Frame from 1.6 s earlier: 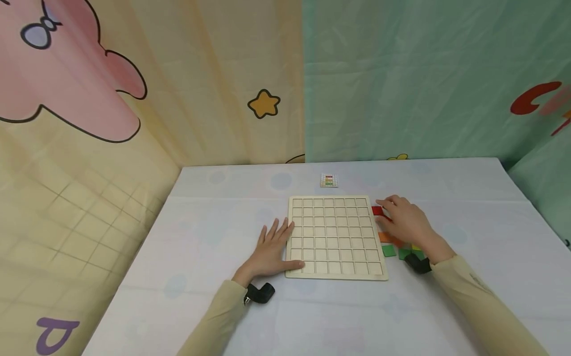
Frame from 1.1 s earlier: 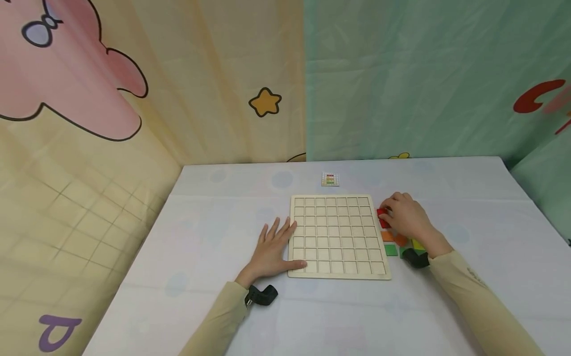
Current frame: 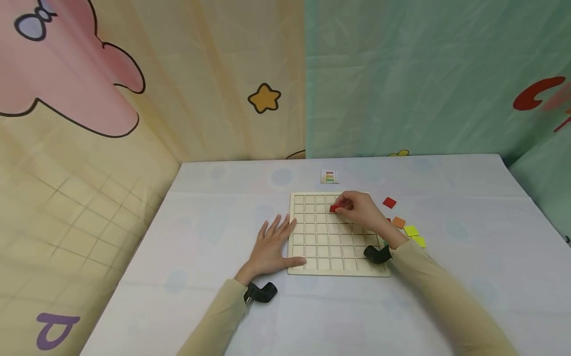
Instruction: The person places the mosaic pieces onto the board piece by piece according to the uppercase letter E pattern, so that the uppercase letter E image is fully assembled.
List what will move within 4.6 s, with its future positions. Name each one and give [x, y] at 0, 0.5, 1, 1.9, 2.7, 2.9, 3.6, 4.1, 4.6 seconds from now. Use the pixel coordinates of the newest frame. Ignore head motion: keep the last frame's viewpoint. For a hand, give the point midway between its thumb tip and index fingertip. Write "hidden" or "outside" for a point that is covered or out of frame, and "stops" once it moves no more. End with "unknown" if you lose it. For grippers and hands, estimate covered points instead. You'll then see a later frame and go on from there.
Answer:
red square tile: [335, 208] [321, 207] stops
red square tile: [389, 203] [389, 203] [389, 203] [389, 203] [390, 202] [389, 201] [388, 205] [370, 202] [336, 206]
right hand: [335, 210] [320, 206] [321, 206] [330, 209] [387, 202] [388, 204] [390, 207] [367, 206] [338, 207]

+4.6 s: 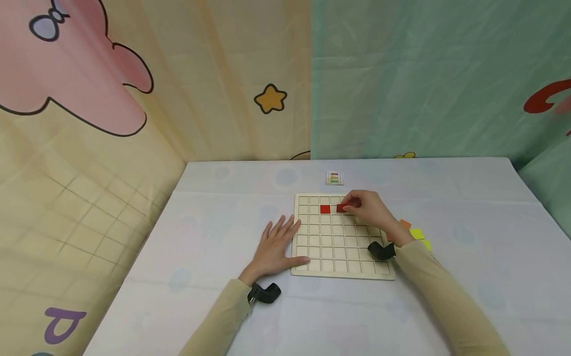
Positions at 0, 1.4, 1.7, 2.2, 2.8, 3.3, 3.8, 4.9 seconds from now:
red square tile: hidden hidden hidden [391, 225] [391, 218] [393, 218] [380, 209] [347, 209]
right hand: [343, 208] [342, 209] [365, 210] [387, 223] [390, 222] [391, 222] [376, 214] [347, 208]

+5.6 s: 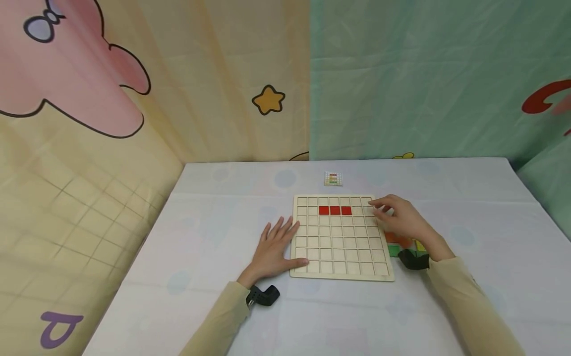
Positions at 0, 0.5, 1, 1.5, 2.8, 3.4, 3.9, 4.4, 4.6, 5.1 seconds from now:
yellow square tile: hidden [416, 237] [419, 236] [417, 227] [326, 219] stops
right hand: [371, 210] [408, 231] [415, 232] [417, 231] [326, 218] [325, 220] [327, 224] [376, 219] [390, 221] [398, 225]

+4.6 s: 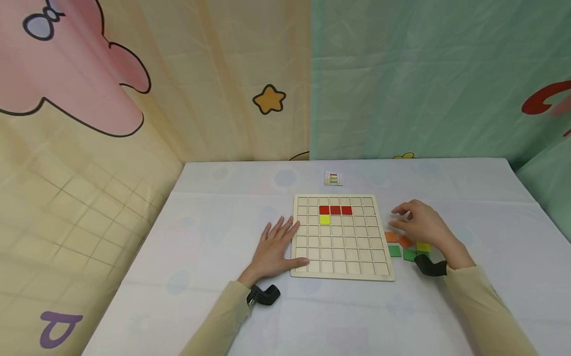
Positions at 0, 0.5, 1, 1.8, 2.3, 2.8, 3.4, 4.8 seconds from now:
orange square tile: [403, 223] [403, 222] [401, 221] [340, 228] [326, 230] stops
right hand: [390, 221] [398, 225] [398, 225] [339, 232] [324, 230] [324, 230] [326, 234] [390, 238]

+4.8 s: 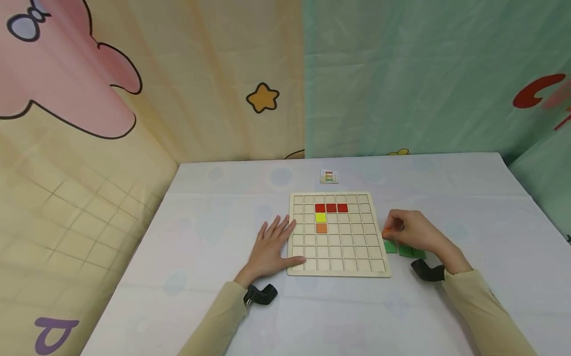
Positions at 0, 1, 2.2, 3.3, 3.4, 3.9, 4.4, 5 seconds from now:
orange square tile: [388, 232] [334, 228] stops
orange square tile: [401, 238] [401, 238] hidden [395, 231] [393, 230] [389, 231] [367, 225] [345, 228]
right hand: [385, 235] [331, 230] [347, 230] [396, 234] [394, 234] [390, 233] [364, 228] [344, 229]

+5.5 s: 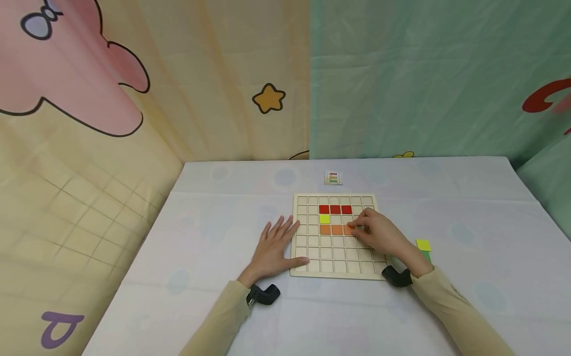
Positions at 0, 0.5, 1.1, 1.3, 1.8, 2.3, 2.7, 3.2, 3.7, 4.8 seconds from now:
yellow square tile: [424, 245] [424, 245] [423, 244] [423, 241] [414, 236] [351, 236] [326, 237] stops
green square tile: [394, 250] [394, 250] [394, 250] [394, 250] [394, 250] [394, 250] [394, 250] [394, 250] hidden [368, 245]
right hand: [349, 230] [357, 235] [419, 242] [423, 246] [411, 240] [349, 240] [324, 238] [325, 243] [361, 246] [365, 250]

